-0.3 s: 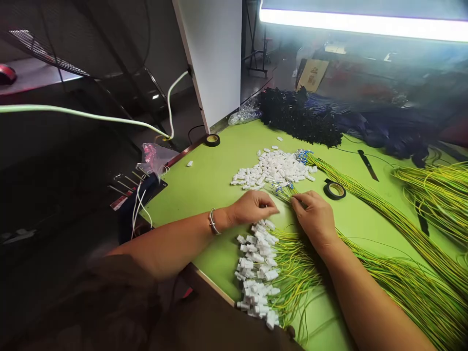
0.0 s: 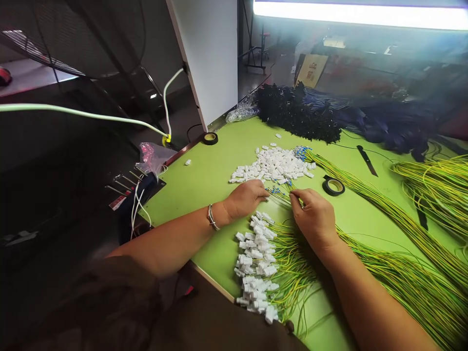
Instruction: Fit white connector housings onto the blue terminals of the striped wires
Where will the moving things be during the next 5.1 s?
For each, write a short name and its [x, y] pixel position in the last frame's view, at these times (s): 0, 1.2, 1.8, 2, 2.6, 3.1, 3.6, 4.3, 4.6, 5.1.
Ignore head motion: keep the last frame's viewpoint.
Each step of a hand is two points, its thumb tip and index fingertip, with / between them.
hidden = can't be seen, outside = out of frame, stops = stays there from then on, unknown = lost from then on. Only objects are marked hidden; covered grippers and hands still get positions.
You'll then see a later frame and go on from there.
white connector housing: hidden [268, 191] [270, 195] [272, 197] [273, 200] [273, 204] [263, 210] stops
white connector housing: hidden hidden hidden hidden hidden hidden hidden [254, 183] [266, 193] [270, 197]
yellow-green striped wire: [291, 194] [282, 193] [278, 200] [279, 201] [278, 203] [280, 207] hidden hidden hidden hidden
yellow-green striped wire: hidden hidden hidden hidden hidden hidden [286, 194] [276, 200] [277, 203] [280, 204]
left hand: [267, 197]/[270, 198] [269, 190]/[266, 186] [271, 195]/[271, 191] [274, 198]/[273, 194] [274, 201]/[272, 197] [274, 209]/[274, 206] [262, 191]/[260, 194] [252, 185]/[258, 184] [266, 190]/[268, 187] [271, 197]/[272, 194]
right hand: [292, 194]/[288, 194] [284, 196]/[278, 192] [280, 201]/[283, 214] [279, 203]/[281, 215] [276, 203]/[277, 210] [282, 199]/[282, 206] [286, 196]/[286, 199] [276, 202]/[275, 206] [281, 203]/[281, 213] [283, 204]/[282, 213]

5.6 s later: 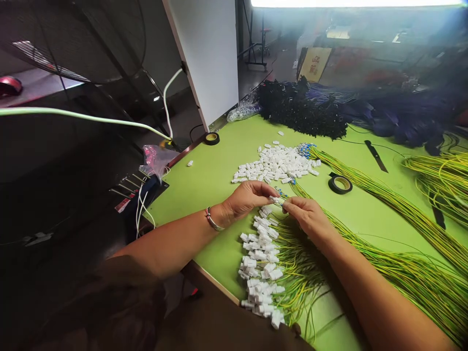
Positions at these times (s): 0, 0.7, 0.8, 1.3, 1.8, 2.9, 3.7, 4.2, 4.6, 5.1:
white connector housing: [276, 200] [279, 201] [279, 202] [280, 201] [278, 203] [265, 213] hidden hidden hidden hidden
white connector housing: hidden hidden hidden hidden hidden [253, 187] [267, 198] [271, 196] [272, 195] [275, 200]
left hand: [278, 203]/[278, 197] [281, 204]/[276, 201] [282, 203]/[280, 198] [282, 204]/[275, 201] [277, 207]/[275, 206] [254, 189]/[257, 190] [276, 197]/[268, 202] [272, 196]/[272, 189] [272, 195]/[272, 191] [276, 202]/[274, 196]
right hand: [283, 203]/[286, 215] [284, 201]/[288, 213] [282, 202]/[286, 213] [282, 202]/[288, 215] [282, 200]/[284, 215] [281, 201]/[280, 201] [277, 202]/[276, 200] [279, 202]/[286, 210] stops

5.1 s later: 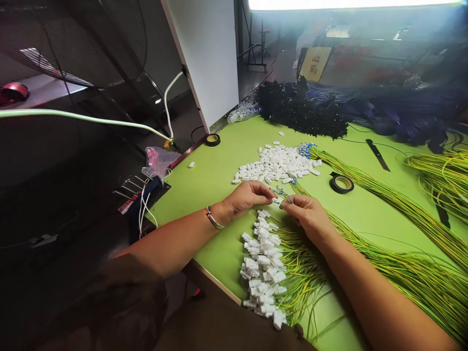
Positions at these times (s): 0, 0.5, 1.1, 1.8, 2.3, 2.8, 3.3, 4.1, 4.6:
white connector housing: [276, 200] [276, 199] [275, 197] [279, 203] [278, 247] hidden hidden hidden hidden
white connector housing: hidden hidden hidden hidden hidden hidden [262, 185] [277, 200] [281, 201]
left hand: [276, 202]/[275, 196] [275, 200]/[272, 195] [275, 196]/[275, 189] [280, 206]/[279, 200] [281, 238]/[290, 244] [254, 182]/[257, 179] [257, 188]/[267, 187] [278, 200]/[274, 197] [284, 203]/[277, 199]
right hand: [280, 203]/[284, 211] [280, 205]/[285, 212] [283, 204]/[284, 210] [279, 204]/[285, 212] [286, 197]/[287, 198] [284, 205]/[287, 209] [284, 203]/[285, 208] [286, 207]/[288, 213] [284, 207]/[286, 211]

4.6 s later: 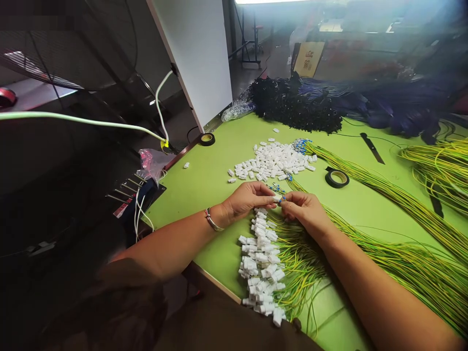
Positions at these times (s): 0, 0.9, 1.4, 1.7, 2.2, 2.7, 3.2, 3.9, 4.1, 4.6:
white connector housing: [277, 198] [276, 199] [275, 248] hidden hidden hidden hidden hidden hidden hidden
white connector housing: hidden hidden hidden [234, 176] [257, 191] [271, 194] [270, 193] [276, 200] stops
left hand: [279, 200]/[273, 196] [280, 201]/[273, 197] [276, 241]/[277, 241] [238, 180]/[239, 176] [261, 193]/[265, 189] [272, 196]/[269, 191] [273, 199]/[276, 189] [273, 201]/[278, 200] [274, 202]/[275, 198] [278, 200]/[276, 199]
right hand: [280, 204]/[283, 208] [278, 204]/[283, 209] [282, 195]/[283, 196] [280, 196]/[282, 197] [280, 198]/[282, 206] [280, 200]/[282, 209] [280, 199]/[284, 209] [283, 206]/[285, 213] [284, 207]/[286, 213] [277, 204]/[281, 211]

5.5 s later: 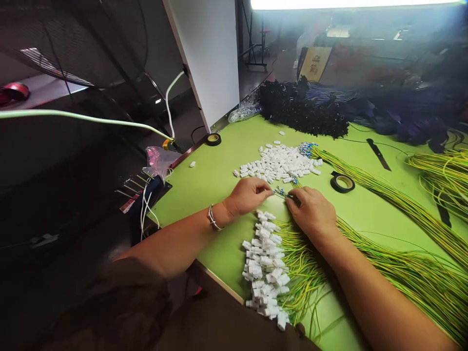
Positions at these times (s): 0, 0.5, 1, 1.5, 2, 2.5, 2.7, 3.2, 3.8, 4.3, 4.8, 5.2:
white connector housing: hidden hidden hidden hidden [254, 184] [273, 194] [275, 194] [277, 198] [280, 204] [272, 209] hidden hidden
white connector housing: hidden hidden hidden hidden hidden hidden hidden hidden hidden hidden [238, 175] [274, 195]
bunch of striped wires with blue terminals: [284, 194] [284, 195] [295, 188] [286, 197] [292, 196] [291, 199] [292, 199] [289, 202] [289, 207] [290, 195] [294, 195] [294, 196]
left hand: [276, 198]/[273, 198] [266, 189]/[270, 186] [275, 199]/[273, 202] [267, 181]/[266, 184] [256, 185]/[258, 185] [275, 195]/[276, 193] [275, 195]/[276, 193] [279, 197]/[277, 198] [280, 201]/[279, 204] [266, 193]/[264, 199] [240, 176]/[238, 177] [277, 191]/[275, 191]
right hand: [289, 198]/[290, 196] [287, 199]/[290, 201] [288, 196]/[290, 194] [285, 200]/[286, 205] [286, 200]/[289, 207] [287, 203]/[289, 209] [288, 204]/[290, 210] [288, 206]/[286, 208] [286, 209]/[284, 212] [288, 200]/[289, 197] [289, 201]/[292, 204] [288, 200]/[291, 205]

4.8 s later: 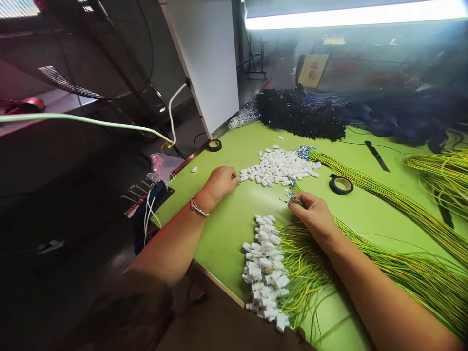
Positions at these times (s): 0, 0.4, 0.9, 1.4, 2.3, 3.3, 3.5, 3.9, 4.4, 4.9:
white connector housing: [238, 178] [274, 198] [276, 200] [276, 199] [280, 204] hidden hidden hidden hidden hidden
white connector housing: hidden hidden hidden hidden hidden hidden hidden [263, 188] [269, 193] [272, 199]
left hand: [240, 180]/[239, 181] [276, 194]/[274, 194] [279, 194]/[277, 198] [278, 192]/[273, 200] [282, 199]/[277, 204] [275, 206]/[273, 209] [256, 179]/[262, 179] [264, 190]/[265, 188] [269, 194]/[270, 195] [271, 198]/[274, 199]
right hand: [288, 204]/[291, 206] [286, 202]/[290, 208] [284, 207]/[289, 213] [287, 205]/[292, 211] [287, 209]/[287, 214] [289, 199]/[290, 196] [288, 199]/[289, 200] [287, 203]/[290, 206] stops

